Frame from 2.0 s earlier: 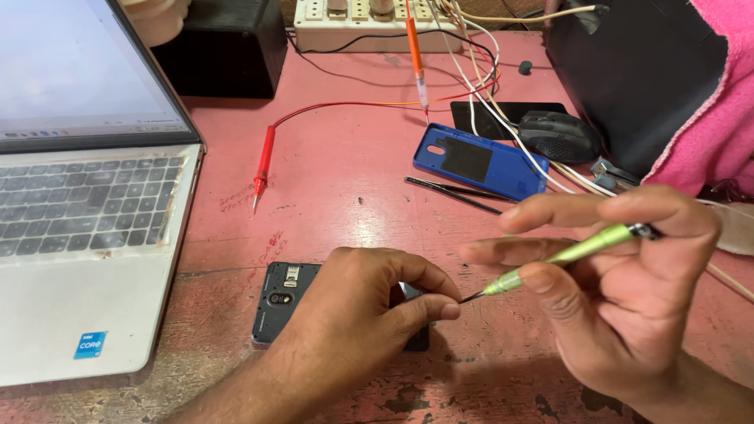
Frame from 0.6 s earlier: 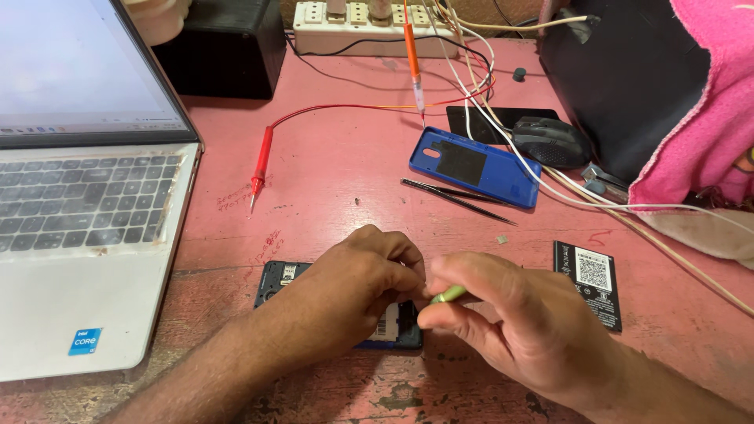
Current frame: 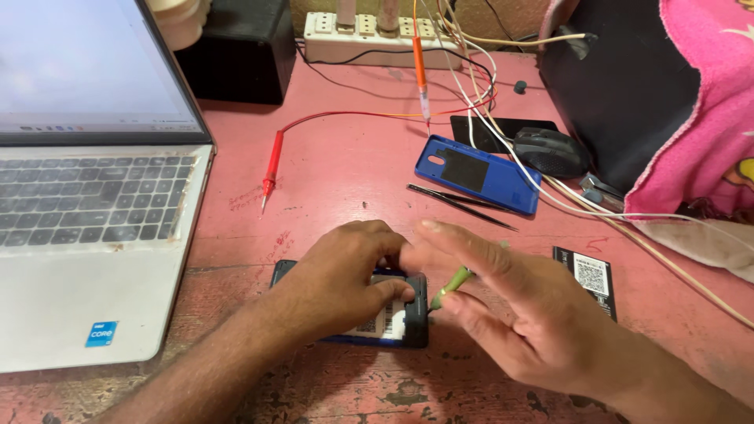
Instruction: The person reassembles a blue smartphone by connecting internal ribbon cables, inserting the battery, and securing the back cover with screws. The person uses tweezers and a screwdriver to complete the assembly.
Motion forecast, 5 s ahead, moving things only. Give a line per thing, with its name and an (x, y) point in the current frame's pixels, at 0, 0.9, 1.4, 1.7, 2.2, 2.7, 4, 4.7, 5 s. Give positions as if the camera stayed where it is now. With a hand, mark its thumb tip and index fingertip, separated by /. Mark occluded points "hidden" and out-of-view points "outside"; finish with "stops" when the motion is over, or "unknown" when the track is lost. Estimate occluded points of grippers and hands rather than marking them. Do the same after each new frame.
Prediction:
green precision screwdriver: (455, 283) (542, 231) (505, 268) (527, 288) (547, 253) (537, 262) (494, 262) (485, 288) (486, 282)
smartphone without back cover: (349, 305) (365, 329) stops
left hand: (412, 298)/(409, 270) (427, 315)/(431, 291) (459, 291)/(453, 269) (464, 290)/(469, 279) (460, 314)/(464, 306) (451, 310)/(453, 300) (438, 308)/(447, 313) (433, 309)/(447, 305) (435, 308)/(443, 281)
right hand: (446, 309)/(439, 225) (502, 237)/(496, 217) (488, 275)/(476, 258) (470, 293)/(475, 275) (542, 255)/(573, 175) (512, 271)/(562, 224) (464, 302)/(490, 214) (454, 319)/(484, 256) (459, 305)/(462, 237)

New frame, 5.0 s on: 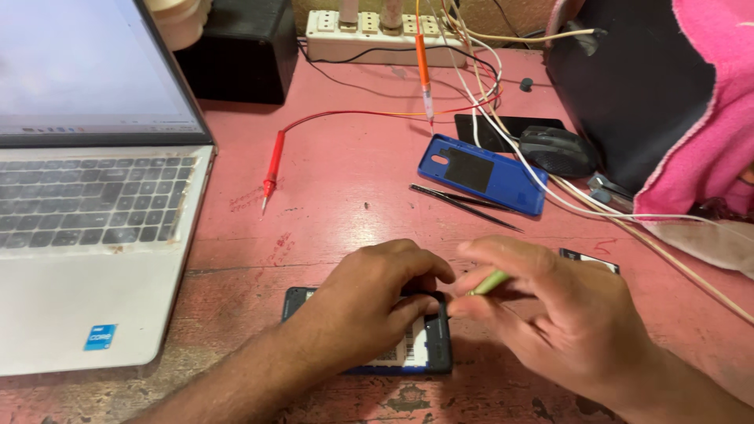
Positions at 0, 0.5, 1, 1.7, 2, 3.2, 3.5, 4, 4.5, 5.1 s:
green precision screwdriver: (488, 284) (489, 293) (485, 289) (550, 208) (518, 226) (503, 296) (497, 313) (484, 324) (475, 343) (477, 341)
left hand: (436, 309)/(444, 283) (432, 307)/(438, 288) (434, 308)/(442, 291) (461, 275)/(456, 260) (462, 255)/(449, 249) (442, 323)/(442, 260) (440, 338)/(443, 273) (432, 353)/(454, 289) (424, 338)/(444, 263) (387, 302)/(413, 251)
right hand: (461, 307)/(464, 238) (456, 317)/(452, 243) (470, 310)/(458, 246) (550, 181)/(554, 135) (517, 213)/(529, 161) (475, 315)/(505, 253) (479, 338)/(488, 265) (473, 352)/(470, 283) (485, 369)/(474, 317) (472, 372)/(447, 296)

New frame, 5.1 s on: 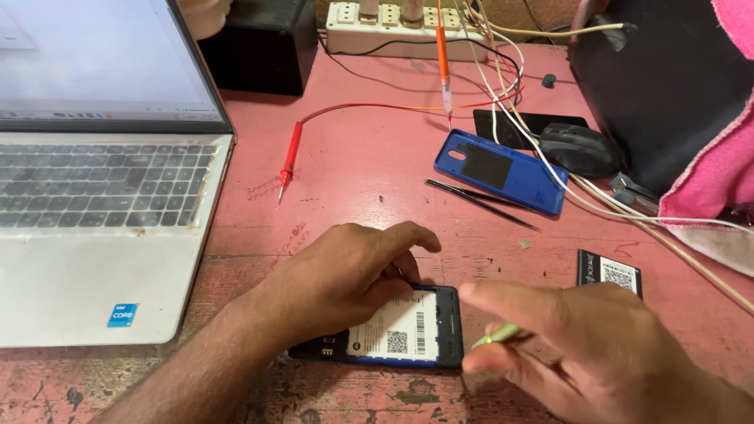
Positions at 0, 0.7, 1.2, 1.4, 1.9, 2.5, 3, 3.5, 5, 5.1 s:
green precision screwdriver: (497, 336) (479, 357) (476, 356) (478, 354) (588, 227) (555, 254) (513, 283) (512, 301) (550, 263) (548, 265)
smartphone without back cover: (377, 325) (380, 323) (380, 322) (378, 319) (399, 325) (383, 354) (381, 338) stops
left hand: (406, 292)/(433, 243) (409, 292)/(437, 247) (408, 290)/(437, 248) (409, 293)/(436, 255) (451, 360)/(454, 303) (400, 335)/(396, 301) (438, 370)/(416, 280) (467, 295)/(474, 288) (464, 325)/(467, 315) (460, 326)/(468, 311)
right hand: (490, 367)/(468, 288) (498, 377)/(476, 325) (491, 388)/(471, 320) (478, 383)/(466, 312) (554, 235)/(566, 235) (543, 267)/(535, 254) (489, 293)/(492, 279) (488, 284)/(477, 273) (515, 289)/(596, 219) (512, 288)/(593, 215)

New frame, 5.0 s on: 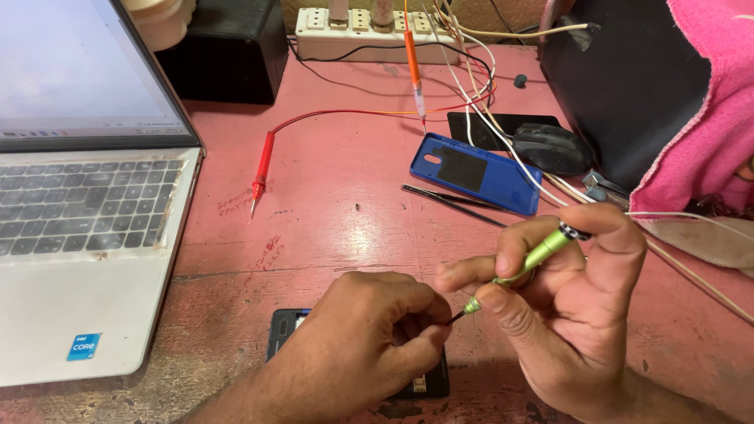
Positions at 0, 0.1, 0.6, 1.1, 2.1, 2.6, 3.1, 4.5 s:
green precision screwdriver: (518, 271) (517, 272) (489, 265) (422, 262) (404, 283) (402, 291) (421, 284) (467, 287)
smartphone without back cover: (358, 353) (358, 353) (359, 356) (351, 357) (353, 358) (355, 357) (355, 358) (379, 341)
left hand: (439, 336)/(442, 326) (435, 338)/(444, 321) (426, 326)/(423, 309) (379, 303)/(392, 302) (379, 312)/(387, 309) (379, 317)/(368, 309) (371, 314)/(377, 300) (422, 295)/(426, 287)
right hand: (487, 298)/(560, 226) (484, 297)/(557, 221) (468, 297)/(525, 211) (415, 293)/(448, 206) (408, 315)/(420, 244) (394, 313)/(372, 250) (406, 307)/(391, 220) (442, 294)/(430, 275)

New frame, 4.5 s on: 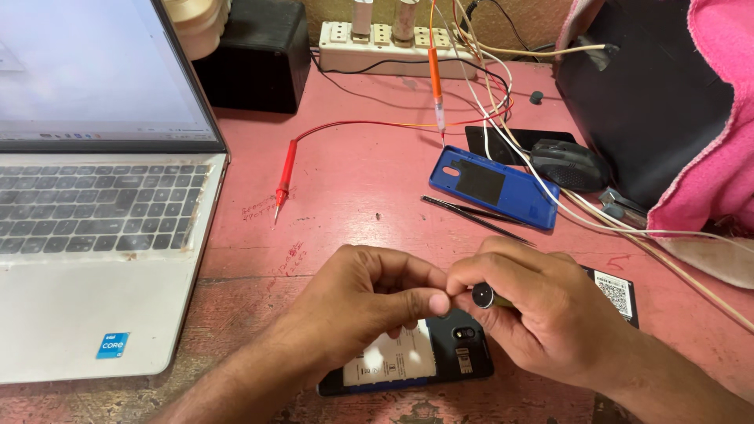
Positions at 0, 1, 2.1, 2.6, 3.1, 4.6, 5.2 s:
green precision screwdriver: (491, 297) (548, 243) (476, 287) (459, 312) (466, 313) (479, 282) (538, 249)
smartphone without back cover: (403, 350) (403, 350) (397, 348) (394, 346) (393, 347) (393, 333) (393, 333)
left hand: (447, 304)/(448, 295) (453, 306)/(452, 306) (415, 335)/(437, 336) (411, 319)/(419, 295) (406, 311)/(414, 287) (445, 300)/(452, 289) (449, 332)/(454, 329)
right hand: (465, 303)/(455, 284) (531, 241)/(577, 170) (446, 313)/(470, 249) (447, 339)/(435, 265) (452, 338)/(441, 258) (454, 298)/(455, 281) (529, 260)/(574, 177)

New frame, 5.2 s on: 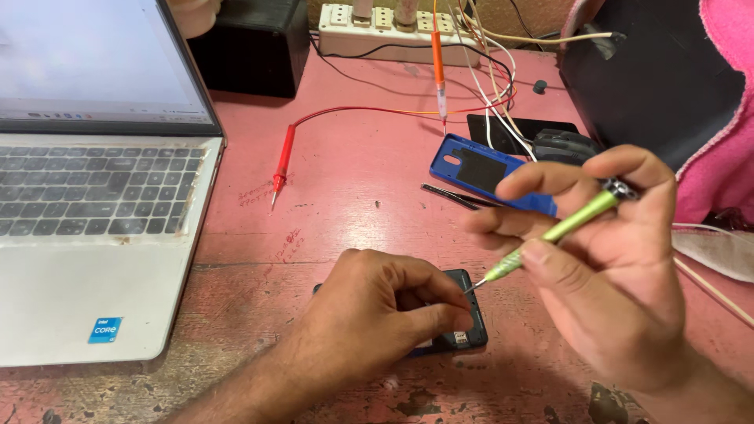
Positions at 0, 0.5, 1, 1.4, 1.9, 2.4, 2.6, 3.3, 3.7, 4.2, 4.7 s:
green precision screwdriver: (551, 237) (535, 245) (540, 243) (541, 242) (481, 279) (466, 298) (463, 302) (464, 309) (473, 320) (477, 324) (562, 215)
left hand: (456, 320)/(459, 317) (440, 303)/(449, 290) (447, 302)/(448, 295) (444, 302)/(451, 293) (432, 346)/(438, 336) (424, 341)/(436, 329) (424, 342)/(432, 324) (420, 327)/(432, 287) (425, 327)/(434, 285) (424, 328)/(433, 286) (430, 332)/(444, 288)
right hand: (542, 247)/(592, 163) (503, 267)/(563, 192) (512, 259)/(584, 190) (502, 264)/(559, 191) (457, 314)/(471, 232) (447, 330)/(449, 259) (448, 333)/(446, 261) (454, 335)/(447, 270) (450, 343)/(437, 275) (446, 340)/(429, 274) (527, 201)/(512, 146)

